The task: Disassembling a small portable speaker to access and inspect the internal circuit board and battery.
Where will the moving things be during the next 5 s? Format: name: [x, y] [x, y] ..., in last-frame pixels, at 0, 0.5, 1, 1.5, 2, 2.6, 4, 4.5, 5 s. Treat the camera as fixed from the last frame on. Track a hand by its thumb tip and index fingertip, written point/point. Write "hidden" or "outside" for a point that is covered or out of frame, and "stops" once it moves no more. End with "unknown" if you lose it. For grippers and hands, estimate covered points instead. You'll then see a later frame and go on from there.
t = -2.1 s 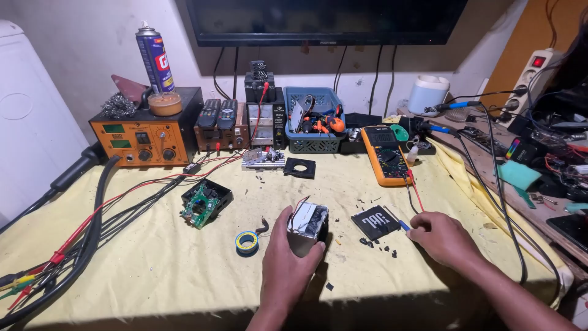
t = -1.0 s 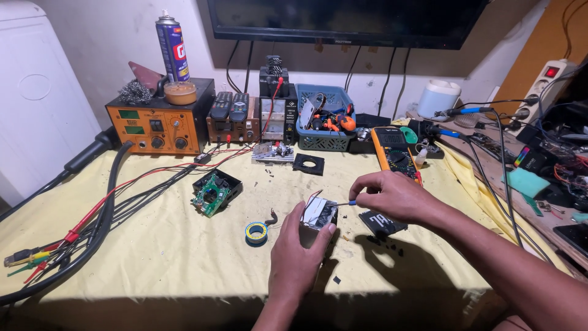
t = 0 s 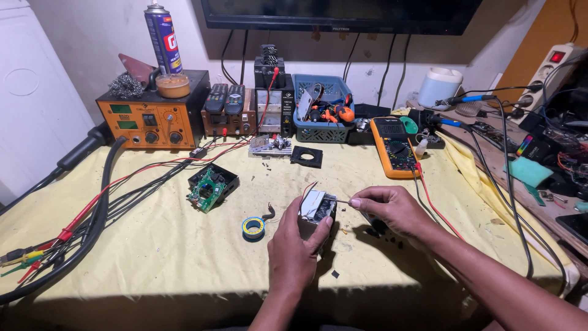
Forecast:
blue-handled screwdriver: [353, 203] [345, 196] [341, 192] [331, 189] [336, 193] [346, 204] [346, 210] [343, 212] [349, 208]
left hand: [327, 217]/[305, 199] [326, 218]/[304, 200] [326, 219]/[303, 199] [327, 219]/[301, 198] [326, 219]/[302, 198] [319, 212]/[304, 197] [313, 213]/[303, 201] stops
right hand: [352, 204]/[348, 202] [348, 194]/[349, 196] [343, 189]/[349, 188] [333, 184]/[340, 183] [339, 189]/[347, 193] [346, 202]/[353, 215] [347, 207]/[358, 216] [346, 211]/[355, 221] [350, 205]/[366, 216]

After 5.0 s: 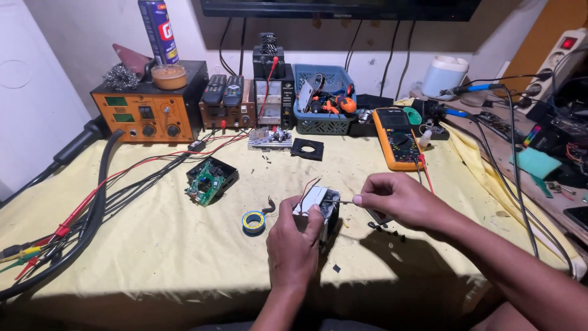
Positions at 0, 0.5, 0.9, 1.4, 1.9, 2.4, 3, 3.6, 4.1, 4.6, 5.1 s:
gray speaker enclosure with white flap and wires: [319, 209] [320, 209] [320, 208] [321, 209] [323, 210] [319, 207] [316, 218] [318, 217] [318, 218] [322, 217] [327, 219]
blue-handled screwdriver: [352, 201] [335, 197] [340, 201] [347, 209] [346, 215] [345, 191] [350, 198] [349, 195] [358, 208] [357, 204] [363, 199]
left hand: [314, 207]/[303, 204] [321, 210]/[306, 204] [316, 206]/[303, 203] [319, 207]/[306, 205] [315, 203]/[305, 206] [315, 201]/[301, 205] [285, 191]/[286, 207] [292, 189]/[288, 198] [292, 194]/[301, 225] [299, 195]/[293, 230] [302, 198]/[301, 230]
right hand: [353, 199]/[370, 210] [337, 193]/[359, 194] [343, 197]/[359, 210] [351, 207]/[358, 217] [347, 209]/[351, 224] [327, 194]/[333, 201] [333, 201]/[332, 203] [344, 197]/[347, 213] [358, 193]/[344, 202] [353, 196]/[348, 206] [356, 197]/[355, 206]

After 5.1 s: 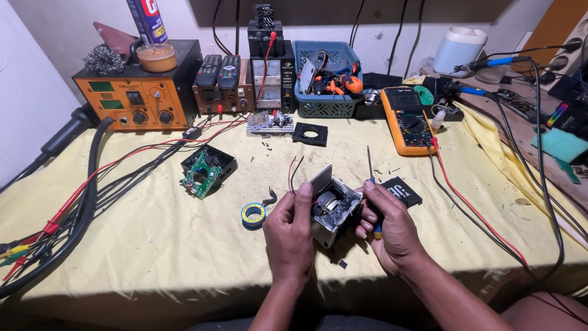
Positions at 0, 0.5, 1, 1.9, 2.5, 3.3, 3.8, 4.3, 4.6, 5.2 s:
left hand: [306, 186]/[305, 221] [308, 187]/[301, 224] [317, 190]/[325, 198] [328, 197]/[321, 199] [326, 199]/[319, 199] [325, 199]/[319, 195] [325, 199]/[320, 199] [325, 200]/[318, 197] [322, 202]/[316, 199] [326, 199]/[321, 195]
right hand: [366, 183]/[364, 194] [367, 182]/[362, 195] [368, 181]/[361, 194] [367, 181]/[364, 196] [367, 180]/[362, 197] [373, 177]/[362, 195] [349, 186]/[349, 194] [340, 186]/[343, 190] [341, 189]/[348, 194] [345, 185]/[351, 197]

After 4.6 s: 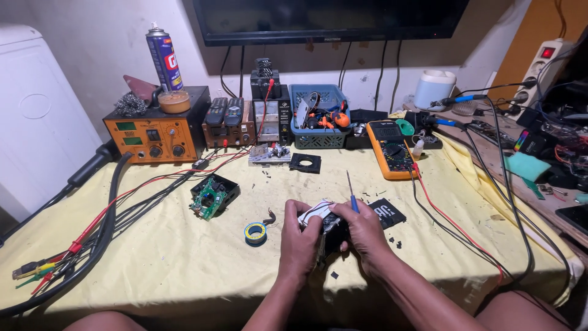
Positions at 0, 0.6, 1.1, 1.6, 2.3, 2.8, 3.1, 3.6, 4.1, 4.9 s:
gray speaker enclosure with white flap and wires: [325, 225] [325, 225] [326, 222] [325, 224] [314, 214] [296, 188] [280, 182] [232, 139] [224, 150] [227, 154]
left hand: [314, 217]/[310, 216] [317, 215]/[314, 212] [315, 215]/[319, 208] [335, 214]/[320, 206] [322, 217]/[303, 217] [289, 174]/[293, 179] [277, 161]/[272, 181] [241, 127]/[220, 140] [240, 148]/[207, 147] [235, 213]/[196, 169]
right hand: [330, 207]/[337, 211] [333, 202]/[339, 213] [333, 204]/[339, 213] [335, 202]/[339, 215] [363, 192]/[341, 202] [358, 193]/[339, 205] [355, 194]/[337, 205] [349, 195]/[334, 207] stops

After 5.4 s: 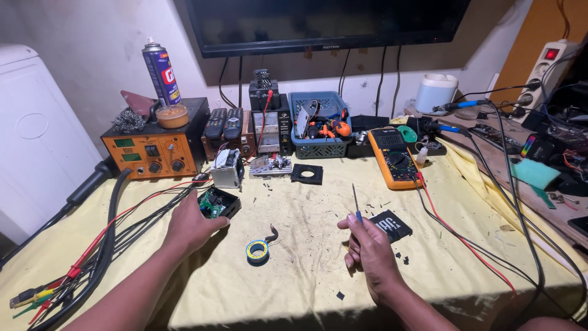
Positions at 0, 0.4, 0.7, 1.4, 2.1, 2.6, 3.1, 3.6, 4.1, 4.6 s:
blue-handled screwdriver: [358, 215] [359, 215] [376, 224] [428, 228] [424, 230] [428, 236] stops
black housing with green circuit board: [219, 204] [273, 192] [325, 232] [327, 238] [328, 239] [328, 239] [327, 238] stops
left hand: [228, 220]/[192, 190] [284, 215]/[248, 171] [332, 259]/[304, 214] [340, 262]/[299, 219] [338, 259]/[302, 223] [339, 258]/[304, 224] [337, 258]/[300, 224] stops
right hand: [349, 216]/[339, 226] [353, 213]/[341, 225] [376, 214]/[352, 212] [428, 229]/[426, 221] [432, 229]/[424, 224] [461, 230]/[457, 242] [442, 217]/[438, 235] [368, 244]/[391, 248] [396, 245]/[387, 248] [402, 266]/[393, 257]

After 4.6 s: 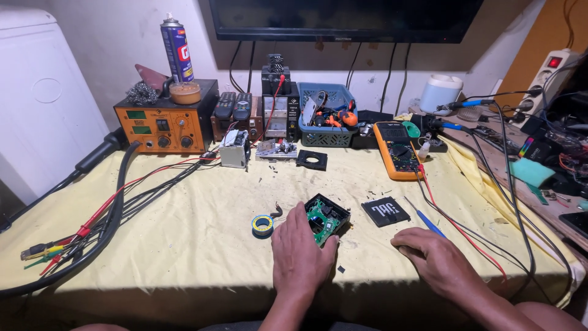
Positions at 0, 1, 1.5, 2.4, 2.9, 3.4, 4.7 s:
black housing with green circuit board: [324, 218] [326, 216] [326, 216] [318, 210] stops
left hand: [334, 236]/[301, 204] [336, 236]/[302, 203] [336, 236]/[303, 203] [329, 228]/[293, 201] stops
right hand: [399, 251]/[391, 243] [442, 242]/[435, 236] unknown

